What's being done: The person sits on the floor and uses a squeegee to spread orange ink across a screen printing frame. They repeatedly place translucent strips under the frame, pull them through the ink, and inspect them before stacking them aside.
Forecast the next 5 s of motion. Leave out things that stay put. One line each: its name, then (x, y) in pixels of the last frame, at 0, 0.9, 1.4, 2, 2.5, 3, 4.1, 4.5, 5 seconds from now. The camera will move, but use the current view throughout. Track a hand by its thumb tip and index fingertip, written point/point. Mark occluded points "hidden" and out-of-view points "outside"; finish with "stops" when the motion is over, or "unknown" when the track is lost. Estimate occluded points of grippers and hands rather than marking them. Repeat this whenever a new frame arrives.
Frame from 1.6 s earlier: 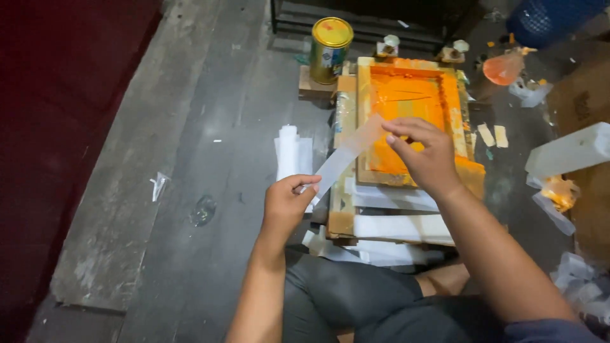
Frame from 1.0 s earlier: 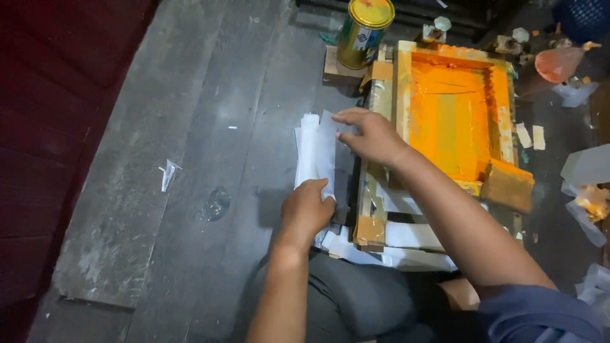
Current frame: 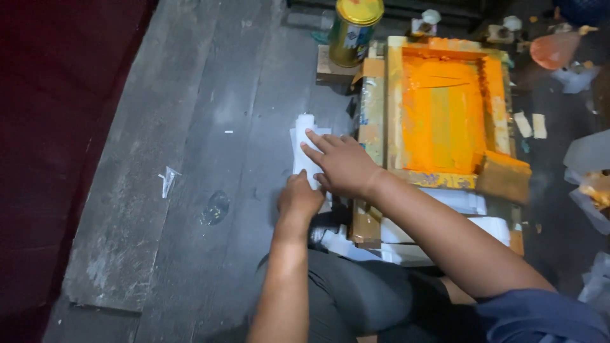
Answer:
translucent plastic strip: hidden hidden hidden hidden hidden hidden (440, 224) (444, 225) (445, 210)
left hand: (319, 187)/(303, 172) (388, 218)/(384, 197) (417, 228)/(420, 206) (409, 224)/(412, 211) (418, 232)/(417, 214) (417, 233)/(420, 216) (414, 231)/(418, 224) (416, 220)/(425, 216) (414, 203)/(409, 193)
right hand: (316, 176)/(303, 145) (534, 223)/(537, 182) (485, 221)/(473, 197) (459, 224)/(448, 205) (458, 236)/(451, 214) (459, 236)/(447, 212) (470, 237)/(454, 211) (476, 235)/(459, 208) (479, 224)/(474, 221)

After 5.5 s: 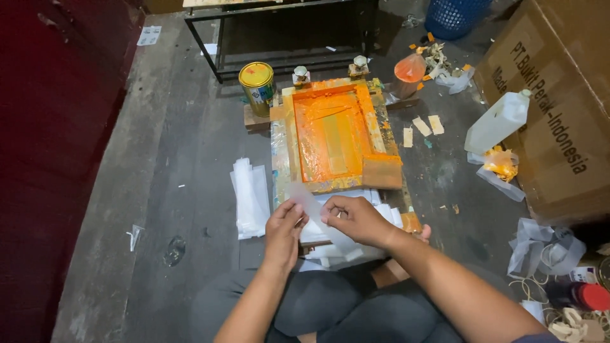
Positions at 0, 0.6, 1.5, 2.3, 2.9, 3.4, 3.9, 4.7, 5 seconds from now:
translucent plastic strip: (321, 218) (336, 187) (352, 196) (355, 196) (354, 199) (356, 199) (353, 206) (344, 186) (340, 181)
left hand: (300, 207)/(298, 202) (335, 223)/(335, 223) (340, 230)/(339, 230) (339, 230)/(342, 232) (335, 223)/(342, 229) (339, 226)/(342, 228) (340, 232)/(335, 224) (331, 223)/(326, 218) (328, 219)/(324, 215)
right hand: (329, 218)/(326, 215) (337, 202)/(339, 196) (362, 175)/(364, 172) (374, 166)/(373, 162) (369, 166)/(372, 162) (368, 169)/(371, 159) (372, 174)/(369, 158) (343, 208)/(340, 197) (331, 219)/(326, 211)

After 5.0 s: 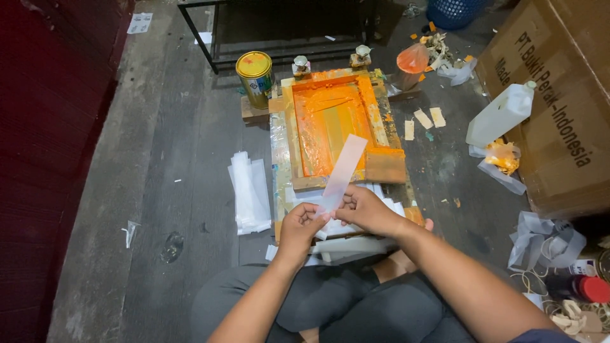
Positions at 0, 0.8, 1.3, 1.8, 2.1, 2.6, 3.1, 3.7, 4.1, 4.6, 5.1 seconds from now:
translucent plastic strip: (341, 176) (347, 187) (347, 188) (346, 189) (345, 189) (345, 190) (351, 189) (346, 186) (337, 185) (333, 188) (332, 190)
left hand: (329, 215)/(324, 211) (336, 223)/(329, 216) (338, 225)/(331, 218) (337, 225)/(331, 219) (337, 225)/(331, 219) (337, 225)/(330, 218) (336, 224)/(330, 218) (323, 216)/(325, 207) (320, 215)/(323, 206) (317, 215)/(319, 206) (315, 216)/(318, 208)
right hand: (332, 215)/(328, 206) (353, 187)/(353, 181) (354, 186)/(355, 182) (353, 187)/(354, 183) (355, 187)/(355, 185) (354, 187)/(356, 185) (365, 169)/(366, 165) (382, 159)/(377, 146) (361, 184)/(362, 160) (367, 182)/(362, 162) (370, 178)/(364, 165)

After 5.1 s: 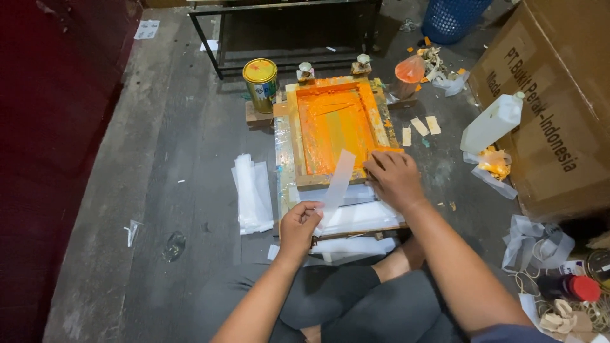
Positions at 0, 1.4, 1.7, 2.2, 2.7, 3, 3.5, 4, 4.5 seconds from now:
translucent plastic strip: (335, 190) (339, 182) (341, 157) (345, 156) stops
wooden screen printing frame with orange ink: (338, 131) (341, 92) stops
wooden squeegee: (386, 160) (405, 88) (410, 86) (409, 86) (407, 87) stops
left hand: (319, 214)/(322, 206) (330, 203)/(331, 197) (344, 191)/(336, 177) (357, 197)/(346, 183) (356, 200)/(346, 181) stops
right hand: (372, 179)/(366, 167) (377, 118)/(376, 96) stops

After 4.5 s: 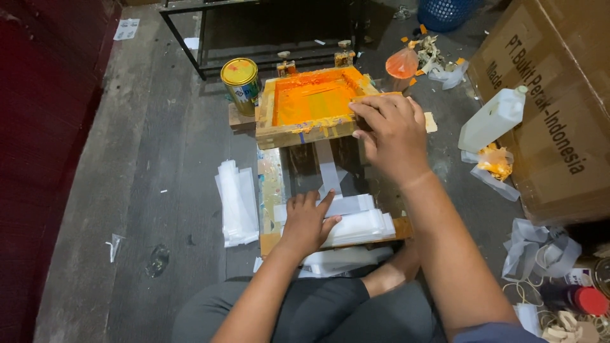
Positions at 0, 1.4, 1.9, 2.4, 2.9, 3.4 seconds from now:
translucent plastic strip: (328, 170) (329, 198) stops
wooden screen printing frame with orange ink: (316, 104) (321, 131) (319, 135) stops
wooden squeegee: (380, 103) (370, 159) (362, 163) (334, 157) (332, 174) (326, 164)
left hand: (340, 216)/(331, 193) (285, 189)/(271, 175) (290, 199)/(276, 185) stops
right hand: (357, 130)/(354, 108) (357, 182)/(352, 164) (353, 180)/(350, 170) (337, 164)/(325, 153) (331, 179)/(321, 170) (322, 163)/(316, 158)

